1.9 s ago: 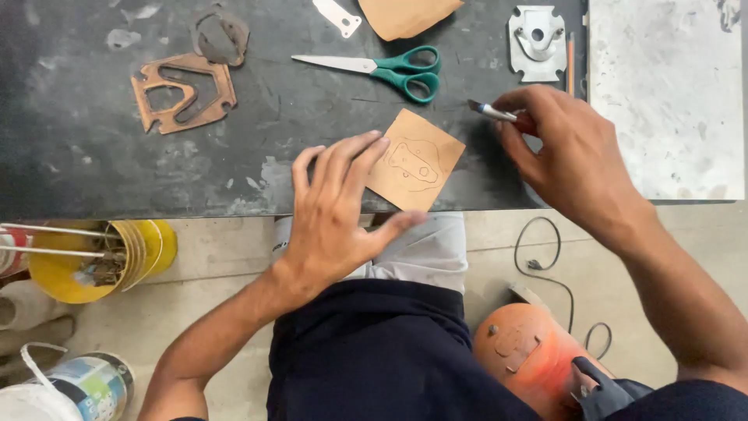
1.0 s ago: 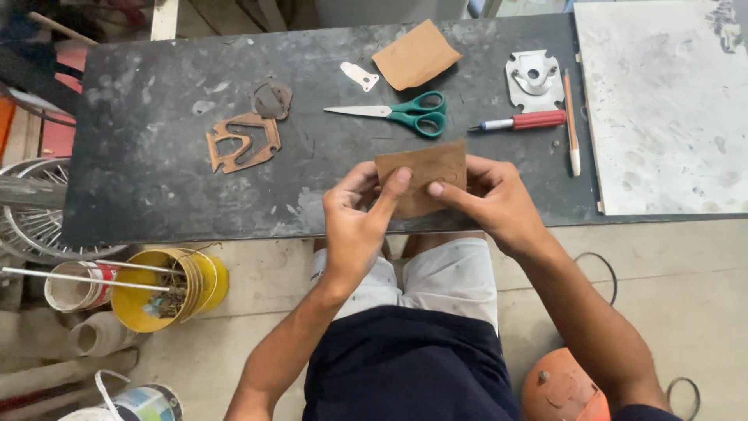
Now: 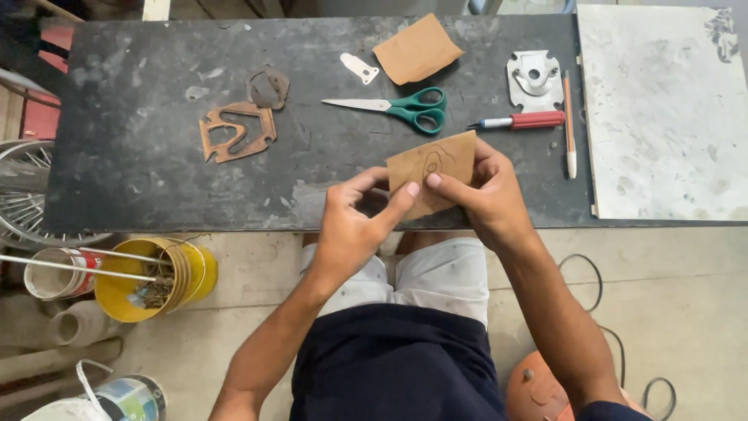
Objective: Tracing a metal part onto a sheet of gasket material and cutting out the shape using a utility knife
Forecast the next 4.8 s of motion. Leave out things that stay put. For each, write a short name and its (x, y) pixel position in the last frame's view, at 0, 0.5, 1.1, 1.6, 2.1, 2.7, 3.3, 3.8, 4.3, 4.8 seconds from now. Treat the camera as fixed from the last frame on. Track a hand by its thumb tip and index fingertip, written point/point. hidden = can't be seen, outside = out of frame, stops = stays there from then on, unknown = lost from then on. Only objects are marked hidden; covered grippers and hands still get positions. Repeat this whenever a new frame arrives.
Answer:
brown gasket sheet with traced outline: (431, 174) (431, 170) (417, 161) (426, 153) (429, 149) (423, 154) (431, 162) (423, 162) (433, 165) (436, 156)
left hand: (422, 186)/(414, 181) (419, 181)/(409, 183) (407, 169)/(400, 175) (402, 172)/(395, 175) (409, 182)/(401, 180) (396, 163)/(395, 157) (401, 170)/(399, 161) (402, 165)/(406, 168) (405, 166)/(406, 166) (409, 177)/(406, 169)
right hand: (423, 178)/(435, 155) (420, 169)/(436, 149) (410, 178)/(425, 146) (415, 168)/(433, 142) (406, 172)/(421, 154) (410, 180)/(421, 133) (404, 175)/(425, 152) (406, 170)/(419, 150) (410, 172)/(427, 149) (416, 162)/(429, 146)

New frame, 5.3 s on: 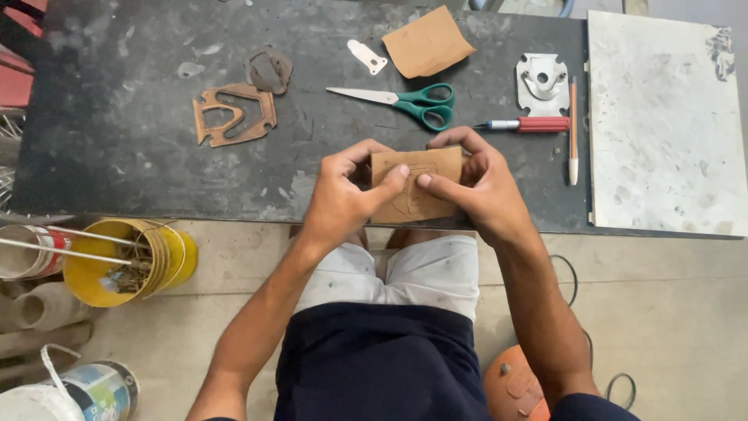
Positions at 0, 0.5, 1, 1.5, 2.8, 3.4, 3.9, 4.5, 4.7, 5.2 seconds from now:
brown gasket sheet with traced outline: (417, 185) (423, 178) (424, 178) (422, 170) (426, 175) stops
left hand: (411, 170)/(404, 167) (417, 170)/(408, 171) (424, 168)/(422, 168) (417, 167)/(409, 167) (418, 172)/(421, 166) (416, 169)/(418, 160) (417, 174)/(423, 168) (423, 172)/(424, 171) (423, 171)/(420, 171) (420, 171)/(414, 171)
right hand: (423, 182)/(432, 146) (422, 175)/(439, 146) (425, 174)/(446, 151) (421, 172)/(447, 148) (418, 176)/(449, 159) (419, 174)/(443, 150) (415, 174)/(437, 158) (416, 171)/(444, 159) stops

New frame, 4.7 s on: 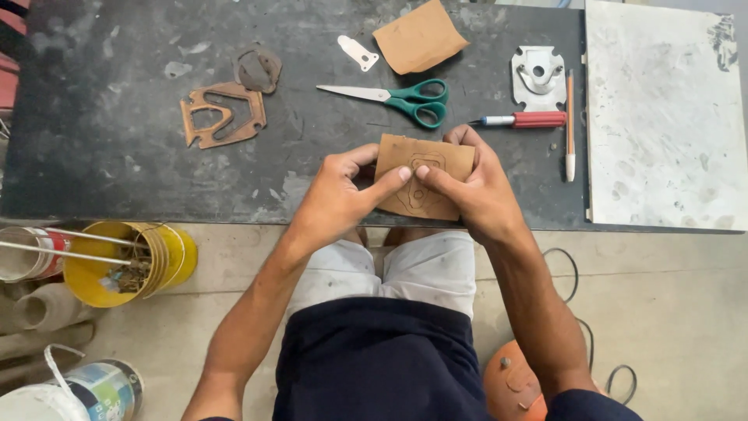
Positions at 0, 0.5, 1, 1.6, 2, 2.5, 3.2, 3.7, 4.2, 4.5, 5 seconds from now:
brown gasket sheet with traced outline: (424, 177) (423, 176) (421, 178) (420, 177) (419, 161) (421, 162) (415, 165) (419, 164) (414, 157) (416, 171) (433, 164)
left hand: (415, 172)/(413, 171) (413, 172)/(407, 171) (418, 173)/(409, 170) (413, 172)/(408, 167) (411, 171)/(405, 164) (411, 168)/(413, 165) (413, 169)/(404, 166) (409, 167)/(407, 166) (391, 156)/(372, 120) (396, 161)/(378, 112) (402, 173)/(393, 141)
right hand: (411, 170)/(439, 156) (411, 172)/(438, 156) (413, 174)/(442, 158) (414, 172)/(441, 155) (408, 168)/(431, 150) (407, 171)/(419, 148) (408, 173)/(434, 147) (412, 168)/(438, 156) (408, 171)/(432, 137) (412, 177)/(423, 137) (414, 170)/(431, 134)

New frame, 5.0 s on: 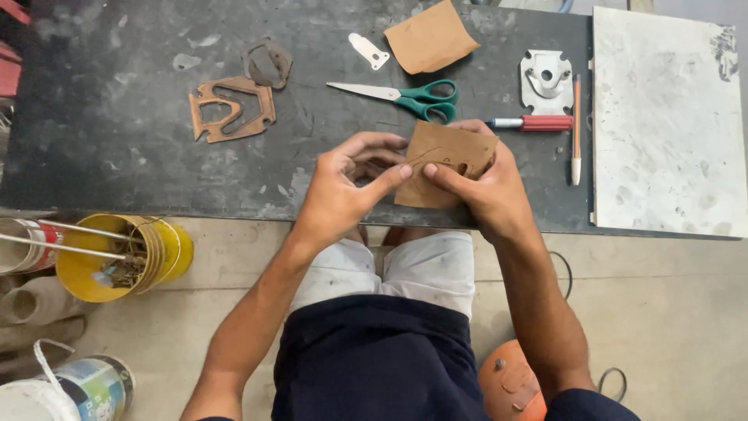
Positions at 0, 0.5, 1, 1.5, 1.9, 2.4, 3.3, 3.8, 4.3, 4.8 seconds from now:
left hand: (414, 173)/(404, 141) (414, 168)/(411, 147) (409, 163)/(404, 150) (417, 166)/(414, 160) (412, 158)/(416, 154) (412, 165)/(413, 158) (413, 162)/(412, 161) (402, 154)/(406, 152) (396, 151)/(403, 148) (417, 171)/(416, 159)
right hand: (424, 170)/(442, 135) (421, 166)/(442, 137) (421, 171)/(441, 135) (419, 179)/(439, 144) (417, 169)/(438, 143) (417, 169)/(440, 141) (420, 164)/(446, 140) (447, 157)/(450, 124) (452, 140)/(456, 114) (425, 172)/(439, 134)

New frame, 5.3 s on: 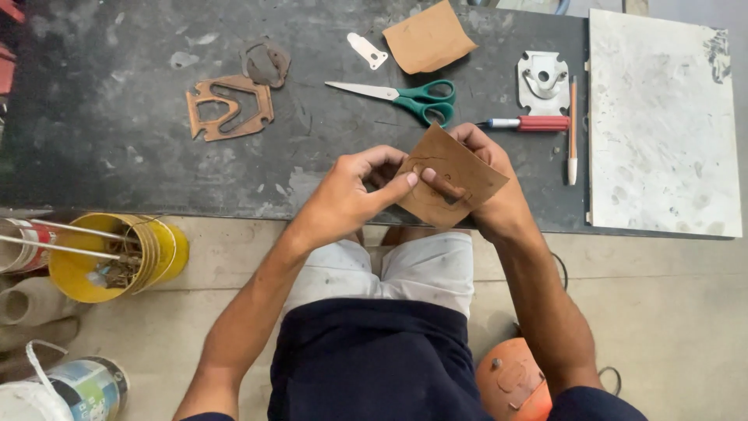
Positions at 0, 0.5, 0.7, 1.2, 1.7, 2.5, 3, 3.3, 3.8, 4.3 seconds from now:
brown gasket sheet with traced outline: (448, 177) (439, 185) (433, 178) (414, 144) (376, 87) (381, 90) stops
small brown gasket cutout: hidden hidden hidden (434, 153) (449, 140) (471, 159) (478, 150) (474, 145) (460, 156) (446, 167)
left hand: (418, 176)/(420, 169) (414, 167)/(416, 156) (405, 157)/(405, 153) (377, 132)/(379, 129) (375, 134)/(361, 117) (377, 137)/(364, 123) (378, 138)/(365, 123) stops
right hand: (420, 174)/(435, 146) (424, 187)/(439, 150) (418, 178)/(436, 147) (435, 156)/(443, 145) (451, 151)/(459, 119) (453, 152)/(462, 135) (465, 141)/(473, 131) (465, 142)/(466, 103) (467, 151)/(458, 144) (470, 150)/(470, 133)

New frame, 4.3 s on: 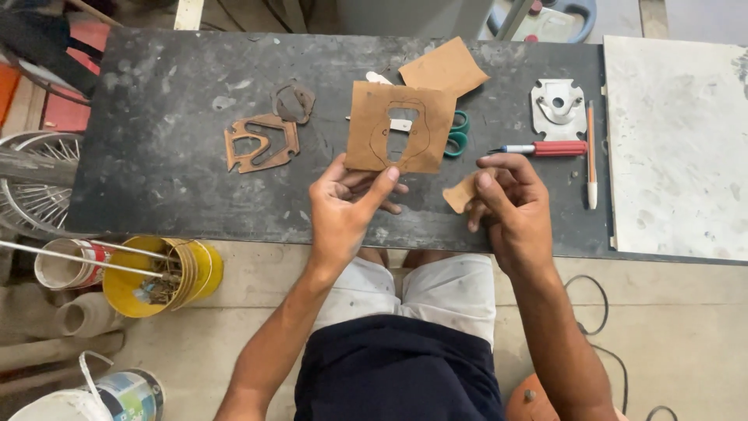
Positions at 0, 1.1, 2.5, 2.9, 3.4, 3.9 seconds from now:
brown gasket sheet with traced outline: (400, 127) (398, 127) (397, 127) (399, 129) (343, 138) (280, 200)
small brown gasket cutout: (463, 193) (471, 158) hidden (461, 165) stops
left hand: (397, 172)/(384, 155) (396, 171)/(384, 155) (396, 170)/(384, 153) (398, 172)/(386, 159) (344, 177)/(333, 159) (289, 233)/(272, 220)
right hand: (483, 177)/(483, 161) (461, 190)/(495, 132) (471, 182)/(482, 163) (464, 176)/(466, 163) (510, 157)/(529, 134) (528, 113)/(584, 82)

